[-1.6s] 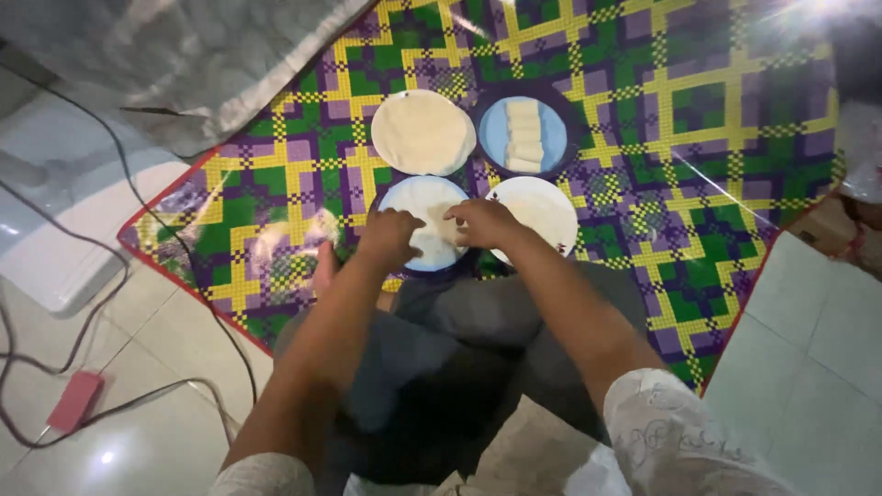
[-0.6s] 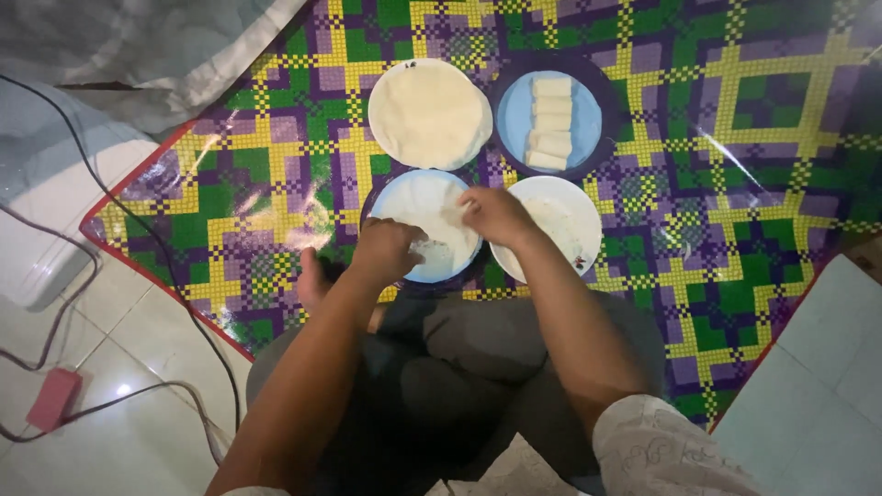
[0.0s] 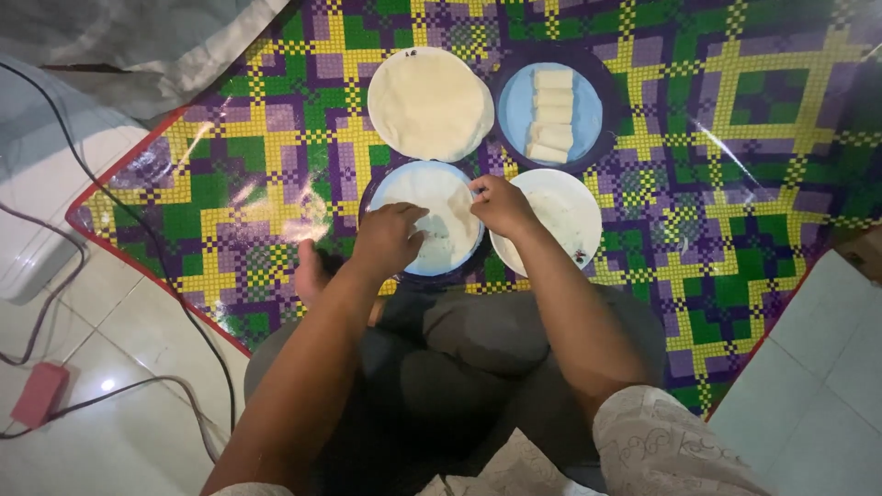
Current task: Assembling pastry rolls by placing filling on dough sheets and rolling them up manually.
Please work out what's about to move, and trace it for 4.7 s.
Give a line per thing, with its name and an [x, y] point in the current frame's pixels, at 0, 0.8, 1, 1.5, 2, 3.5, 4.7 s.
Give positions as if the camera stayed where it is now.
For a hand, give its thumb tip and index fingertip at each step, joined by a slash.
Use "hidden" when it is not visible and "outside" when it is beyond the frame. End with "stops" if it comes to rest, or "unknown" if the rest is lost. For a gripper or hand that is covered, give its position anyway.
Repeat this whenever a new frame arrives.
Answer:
left hand: [419, 234]/[426, 214] [417, 233]/[424, 214] [416, 233]/[423, 217] [419, 239]/[437, 209] [425, 245]/[449, 211] [415, 233]/[428, 218] [397, 224]/[398, 190]
right hand: [476, 209]/[471, 191] [470, 214]/[476, 192] [469, 224]/[473, 227] [459, 230]/[470, 237] [445, 227]/[457, 232] [447, 243]/[441, 192] [439, 238]/[440, 197]

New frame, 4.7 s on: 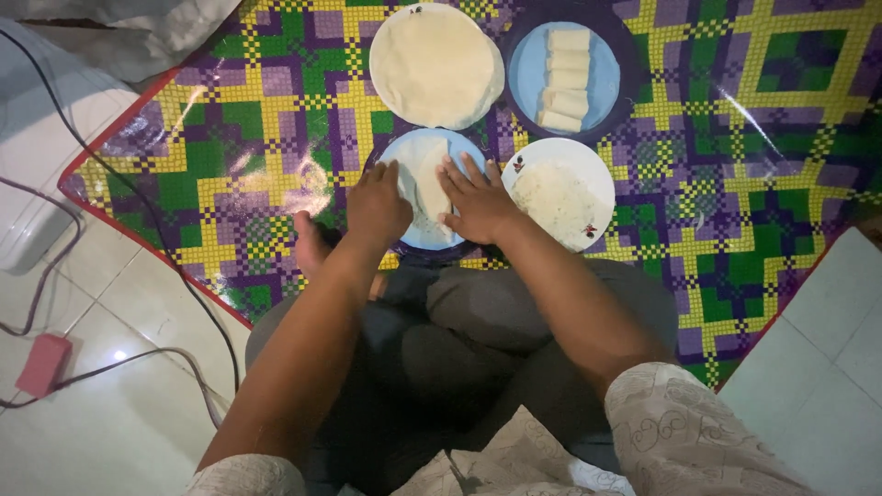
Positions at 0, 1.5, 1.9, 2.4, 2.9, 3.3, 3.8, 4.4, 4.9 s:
left hand: [395, 199]/[396, 164] [389, 195]/[400, 176] [401, 191]/[406, 171] [416, 188]/[419, 166] [426, 192]/[423, 170] [430, 195]/[426, 170] [435, 202]/[430, 172] [437, 215]/[432, 164] [440, 219]/[432, 167]
right hand: [439, 214]/[441, 171] [441, 212]/[439, 173] [441, 212]/[438, 173] [444, 212]/[430, 180] [457, 218]/[436, 190] [447, 219]/[442, 194] [441, 219]/[442, 167] [439, 219]/[447, 162] [445, 213]/[445, 151]

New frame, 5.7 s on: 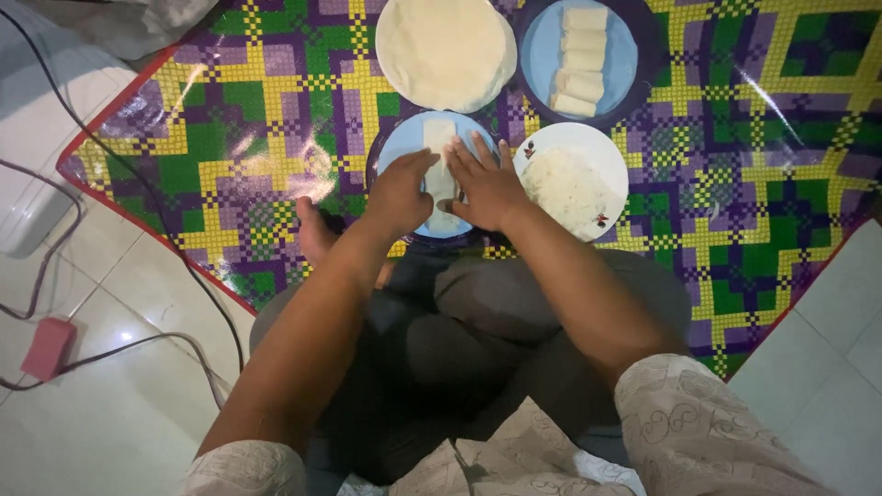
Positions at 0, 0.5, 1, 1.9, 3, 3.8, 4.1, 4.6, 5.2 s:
left hand: [420, 194]/[435, 156] [435, 199]/[431, 165] [437, 202]/[434, 164] [432, 197]/[430, 172] [415, 216]/[428, 206] [430, 206]/[434, 208] [429, 199]/[439, 197] [429, 216]/[436, 198] [437, 205]/[439, 197]
right hand: [449, 204]/[449, 150] [441, 204]/[450, 149] [461, 215]/[457, 177] [460, 219]/[456, 200] [467, 214]/[451, 193] [467, 220]/[455, 195] [465, 219]/[455, 195] [458, 198]/[457, 196] [461, 205]/[458, 197]

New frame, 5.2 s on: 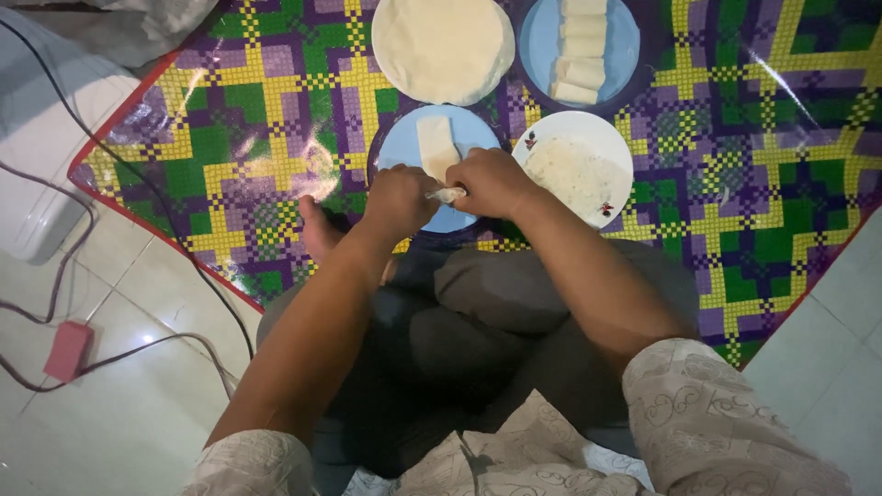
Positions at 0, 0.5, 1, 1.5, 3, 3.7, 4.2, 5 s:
left hand: [434, 200]/[436, 192] [435, 195]/[434, 185] [433, 190]/[427, 182] [425, 184]/[416, 172] [428, 195]/[432, 176] [423, 182]/[427, 170] [419, 180]/[423, 168] [418, 176]/[419, 168]
right hand: [458, 199]/[454, 191] [454, 189]/[458, 191] [448, 178]/[465, 191] [446, 179]/[456, 170] [449, 175]/[452, 174] [453, 181]/[452, 165] stops

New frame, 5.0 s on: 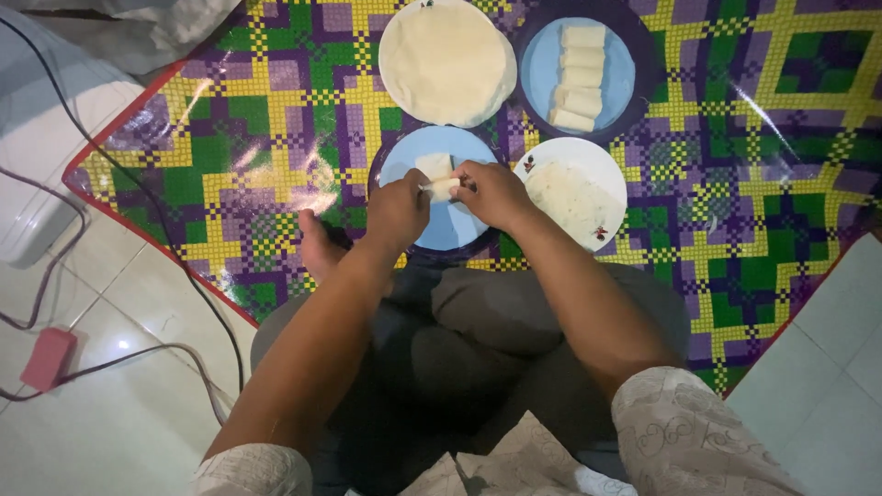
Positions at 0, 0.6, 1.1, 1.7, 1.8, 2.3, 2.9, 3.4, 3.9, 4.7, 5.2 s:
left hand: [420, 193]/[421, 185] [419, 193]/[418, 184] [420, 199]/[421, 191] [427, 203]/[425, 182] [427, 210]/[426, 183] [423, 203]/[421, 187] [421, 199]/[419, 190] [429, 199]/[417, 194] stops

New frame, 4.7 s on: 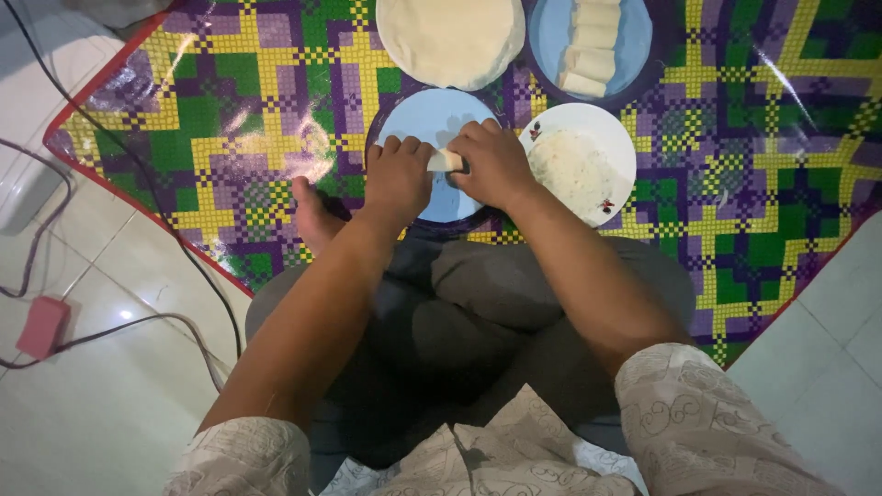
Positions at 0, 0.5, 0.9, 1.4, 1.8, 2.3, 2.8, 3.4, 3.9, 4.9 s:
thin pastry wrapper with filling: [442, 161] [440, 160] [441, 158] [442, 149] [441, 148] [428, 129] stops
left hand: [425, 174]/[427, 156] [430, 171]/[427, 151] [427, 170]/[427, 152] [428, 162]/[431, 139] [427, 117]/[431, 132] [417, 129]/[419, 115] [419, 129]/[420, 117] [425, 130]/[420, 120] [431, 126]/[421, 107] [425, 129]/[419, 113]
right hand: [456, 176]/[452, 151] [449, 172]/[447, 154] [453, 170]/[447, 150] [460, 158]/[451, 140] [458, 152]/[448, 135] [464, 140]/[454, 98] [466, 136]/[452, 119] [452, 149]/[443, 123] [451, 130]/[455, 114] [458, 132]/[451, 117]

